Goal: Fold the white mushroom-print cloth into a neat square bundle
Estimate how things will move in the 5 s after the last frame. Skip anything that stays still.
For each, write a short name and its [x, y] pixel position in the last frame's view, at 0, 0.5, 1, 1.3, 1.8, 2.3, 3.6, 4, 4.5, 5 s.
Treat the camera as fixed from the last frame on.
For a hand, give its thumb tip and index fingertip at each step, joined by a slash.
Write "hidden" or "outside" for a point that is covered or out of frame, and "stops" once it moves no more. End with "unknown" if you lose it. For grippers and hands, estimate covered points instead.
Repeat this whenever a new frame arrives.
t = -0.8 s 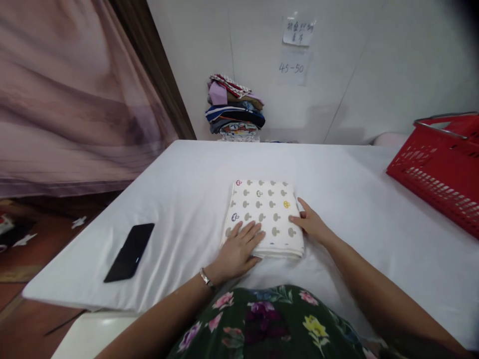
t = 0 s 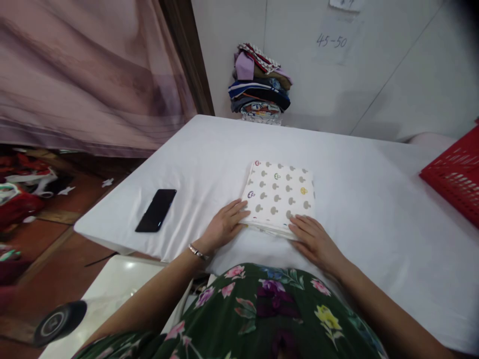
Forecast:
white mushroom-print cloth: [278, 196] [279, 195] [278, 196] [278, 199] [279, 201] [321, 199] [314, 195] stops
left hand: [243, 223]/[251, 213] [240, 226]/[249, 211] [245, 224]/[251, 214] [242, 207]/[239, 195] [250, 193]/[242, 189] [286, 217]/[282, 212] [272, 171]/[277, 172] [268, 174]/[273, 174] stops
right hand: [297, 241]/[288, 226] [299, 238]/[289, 224] [299, 241]/[289, 230] [314, 220]/[312, 207] [302, 193]/[314, 185] [337, 181]/[345, 166] [279, 173]/[277, 174] [273, 179]/[274, 177] [276, 180]/[275, 175] [277, 176]/[274, 174]

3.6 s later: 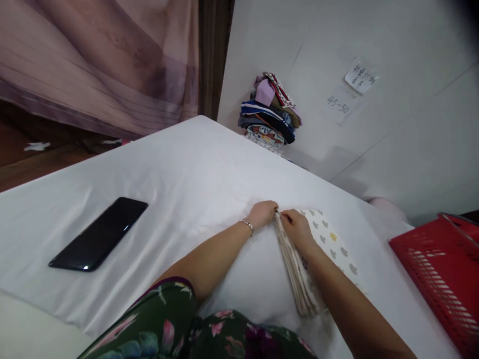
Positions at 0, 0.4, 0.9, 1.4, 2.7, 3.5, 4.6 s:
left hand: [274, 210]/[279, 211] [270, 212]/[273, 213] [269, 216]/[276, 212] [273, 214]/[278, 215] [278, 220]/[281, 214] [277, 218]/[276, 213] [274, 217]/[275, 214]
right hand: [284, 216]/[279, 216] [276, 222]/[276, 218] [278, 223]/[277, 216] [281, 219]/[277, 215] [286, 218]/[281, 212] [290, 216]/[285, 213] [318, 207]/[317, 210]

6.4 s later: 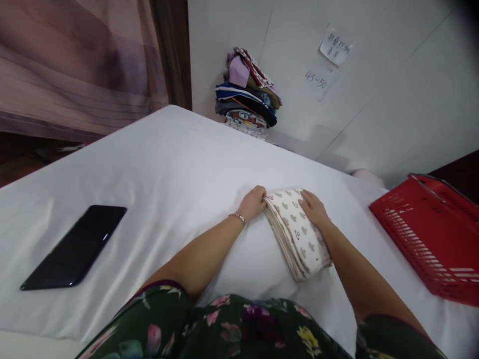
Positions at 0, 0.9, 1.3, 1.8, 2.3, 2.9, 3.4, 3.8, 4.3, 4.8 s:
white mushroom-print cloth: [299, 229] [304, 228] [305, 229] [303, 231] [304, 235] [301, 230] [301, 230] [301, 230] [305, 232] [317, 242]
left hand: [261, 203]/[265, 200] [263, 202]/[270, 197] [263, 202]/[270, 197] [263, 201]/[270, 198] [276, 205]/[284, 197] [282, 219]/[289, 213] [280, 221]/[287, 212] [278, 221]/[287, 212] [278, 221]/[287, 213] [281, 221]/[282, 204]
right hand: [300, 201]/[299, 193] [287, 238]/[287, 228] [288, 242]/[284, 238] [289, 256]/[284, 244] [315, 260]/[311, 245] [315, 239]/[318, 224] [318, 218]/[322, 210] [304, 207]/[310, 199] [315, 208]/[317, 210] [324, 220]/[319, 230]

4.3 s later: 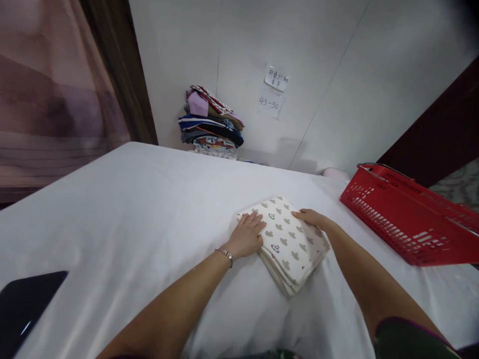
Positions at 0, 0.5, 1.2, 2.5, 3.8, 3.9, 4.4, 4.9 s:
white mushroom-print cloth: [284, 240] [295, 246] [311, 269] [308, 265] [242, 258] [241, 258] [249, 263] [246, 261]
left hand: [259, 236]/[267, 226] [261, 236]/[259, 217] [279, 259]/[262, 250] unknown
right hand: [293, 213]/[297, 214] [303, 222]/[302, 234] [325, 244]/[315, 251] [330, 253]/[319, 257] [298, 311]/[286, 299] [306, 282]/[298, 272] [297, 261]/[290, 246] [299, 260]/[287, 246]

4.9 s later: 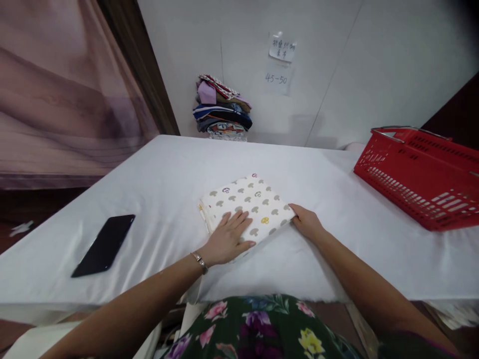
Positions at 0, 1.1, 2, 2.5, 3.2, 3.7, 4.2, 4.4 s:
white mushroom-print cloth: [246, 213] [243, 216] [249, 216] [252, 208] [249, 195] stops
left hand: [254, 244]/[254, 221] [235, 213]/[228, 199] [213, 200]/[204, 194] [219, 197]/[216, 198] [228, 181]/[222, 184] [227, 185]/[221, 181] [234, 168]/[229, 172] [231, 170]/[228, 174]
right hand: [295, 217]/[286, 206] [260, 213]/[259, 198] [262, 190]/[268, 181] [260, 178]/[261, 164] [279, 182]/[282, 174] [236, 208]/[236, 195] stops

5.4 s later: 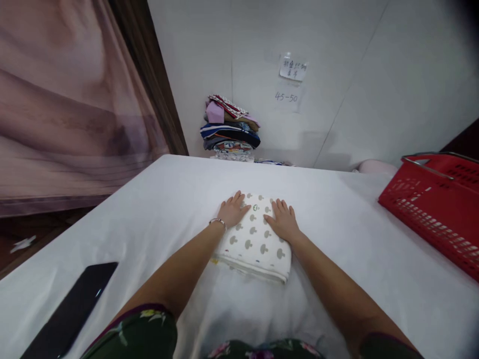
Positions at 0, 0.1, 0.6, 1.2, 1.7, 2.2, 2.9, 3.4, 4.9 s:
right hand: [267, 215]/[273, 203] [275, 211]/[278, 202] [292, 222]/[291, 224] [283, 270]/[273, 273] [286, 284]/[285, 299] [263, 268]/[261, 243] [260, 265]/[255, 240] [253, 274]/[248, 247] [216, 266]/[218, 251]

